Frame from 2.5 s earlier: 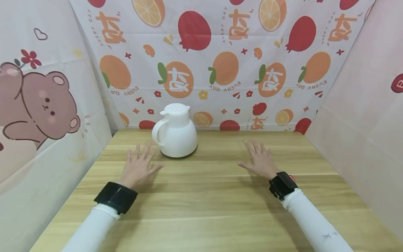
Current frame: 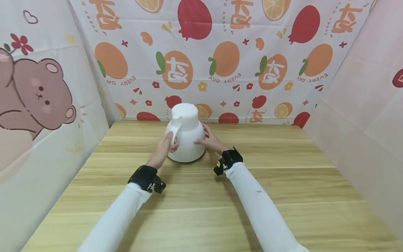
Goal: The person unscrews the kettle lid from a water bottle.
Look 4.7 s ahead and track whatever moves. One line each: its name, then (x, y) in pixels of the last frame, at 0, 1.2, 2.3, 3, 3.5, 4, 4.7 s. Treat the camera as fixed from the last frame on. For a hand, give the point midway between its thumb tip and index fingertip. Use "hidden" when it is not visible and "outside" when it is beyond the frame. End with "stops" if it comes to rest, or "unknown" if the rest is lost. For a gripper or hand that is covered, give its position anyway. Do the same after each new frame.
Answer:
white kettle: (186, 138) (197, 148) (212, 153) (217, 155) stops
white kettle lid: (184, 111) (199, 120) (215, 126) (221, 128) stops
left hand: (162, 137) (183, 150) (205, 158) (213, 162) (218, 164) (220, 165) (221, 166)
right hand: (187, 131) (202, 139) (219, 142) (224, 143) (224, 144) (225, 145) (228, 133)

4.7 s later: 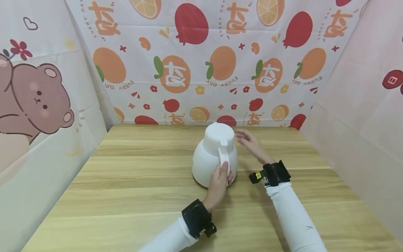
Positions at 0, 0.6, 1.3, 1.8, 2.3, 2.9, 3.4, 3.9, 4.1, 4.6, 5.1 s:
right hand: (225, 135) (202, 134) (195, 133) (195, 134) (196, 138) (199, 141) (197, 138) stops

